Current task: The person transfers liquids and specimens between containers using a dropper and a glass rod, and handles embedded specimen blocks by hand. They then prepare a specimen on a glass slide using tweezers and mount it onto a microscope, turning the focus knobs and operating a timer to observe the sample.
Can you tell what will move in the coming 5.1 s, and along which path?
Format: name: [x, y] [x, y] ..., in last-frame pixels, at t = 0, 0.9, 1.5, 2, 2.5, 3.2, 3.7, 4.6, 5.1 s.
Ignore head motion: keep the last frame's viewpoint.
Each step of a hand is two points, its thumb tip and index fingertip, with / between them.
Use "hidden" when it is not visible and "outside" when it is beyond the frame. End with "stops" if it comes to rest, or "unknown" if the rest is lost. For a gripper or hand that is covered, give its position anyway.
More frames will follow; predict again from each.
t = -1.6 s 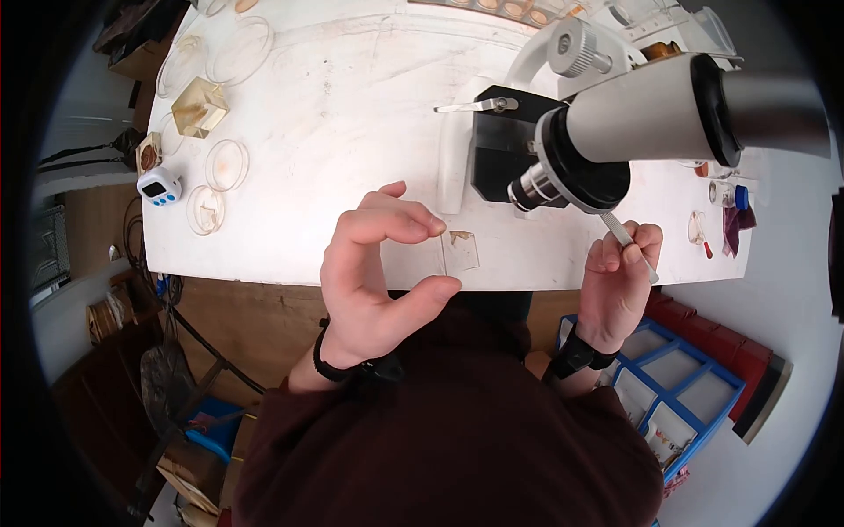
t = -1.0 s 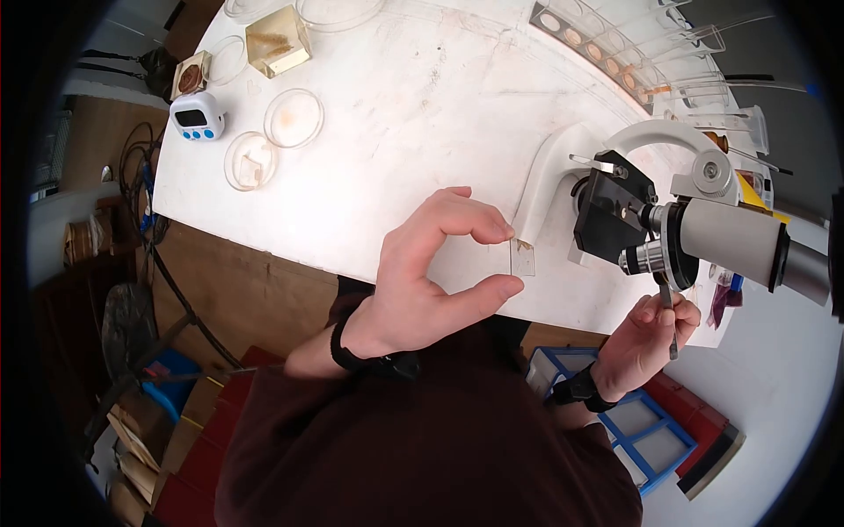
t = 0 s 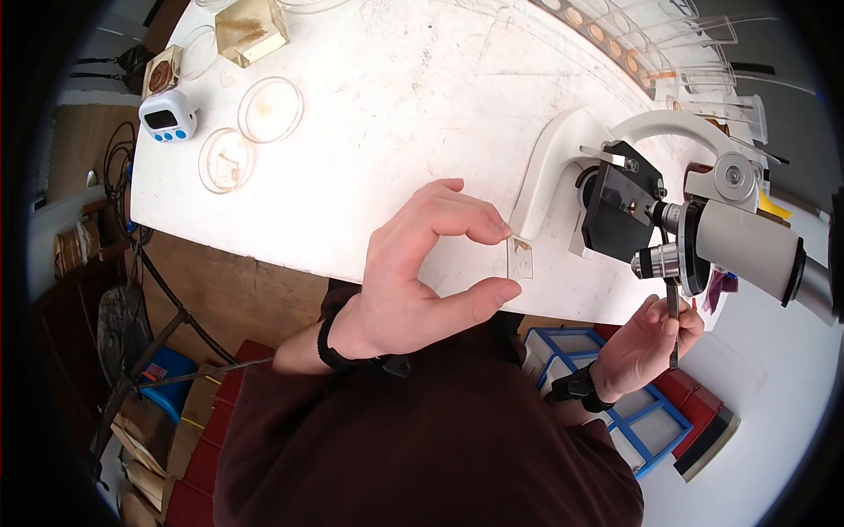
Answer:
small glass slide with specimen: [520, 257] [207, 205] [221, 172] [225, 163] stops
curved metal tweezers: [671, 292] [621, 288] [601, 294] [574, 305] [511, 309] [335, 262] [189, 222] [208, 154] [205, 154]
left hand: [506, 291]/[488, 237] [208, 233]/[160, 213] [224, 187]/[200, 167] [214, 187]/[186, 164] [420, 368]/[427, 344] [333, 283]/[345, 261] [195, 258]/[175, 219] [191, 193]/[184, 156] [181, 194]/[181, 152]
right hand: [674, 322]/[680, 320] [643, 313]/[645, 289] [635, 319]/[630, 299] [616, 329]/[611, 305] [511, 350]/[527, 348] [463, 358]/[465, 336] [483, 326]/[486, 303] stops

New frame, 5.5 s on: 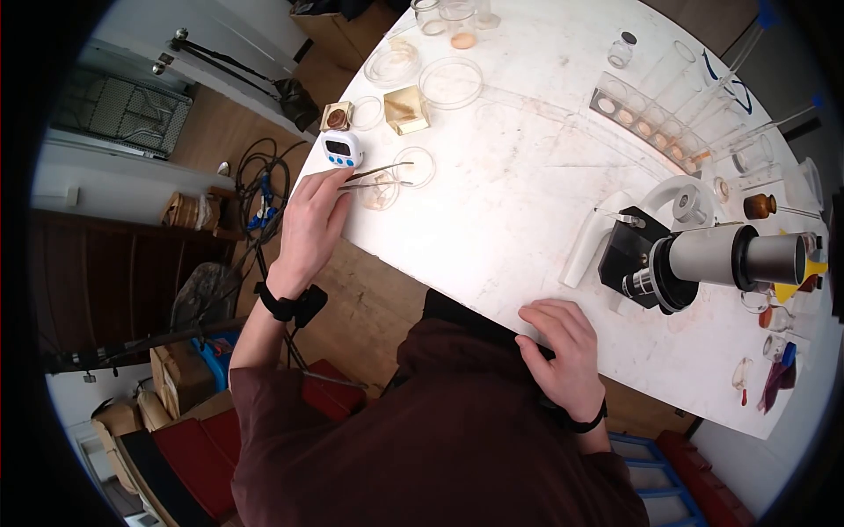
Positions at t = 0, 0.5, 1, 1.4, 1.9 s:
left hand: [344, 196]/[350, 168] [343, 196]/[349, 173] [497, 445]/[516, 455] [551, 514]/outside [573, 486]/[602, 490]

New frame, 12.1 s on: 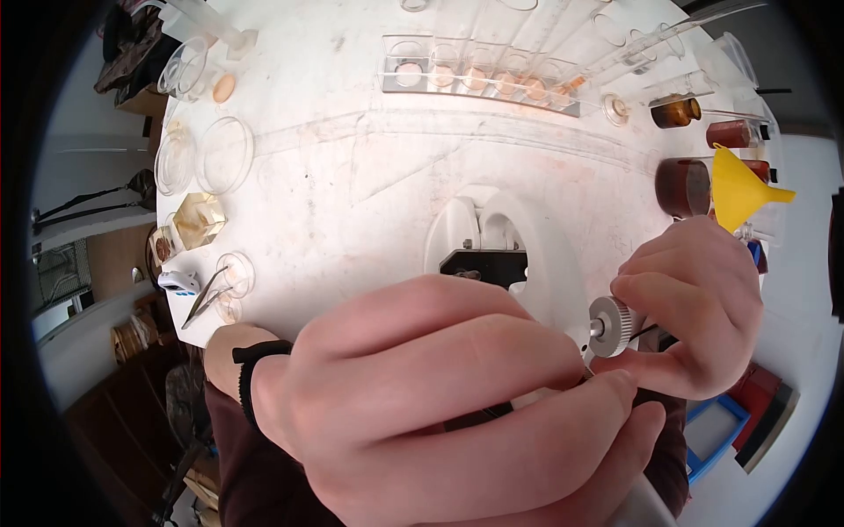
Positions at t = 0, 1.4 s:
left hand: [569, 378]/[609, 401] [586, 387]/[591, 377]
right hand: [593, 372]/[633, 291] [578, 391]/[592, 293]

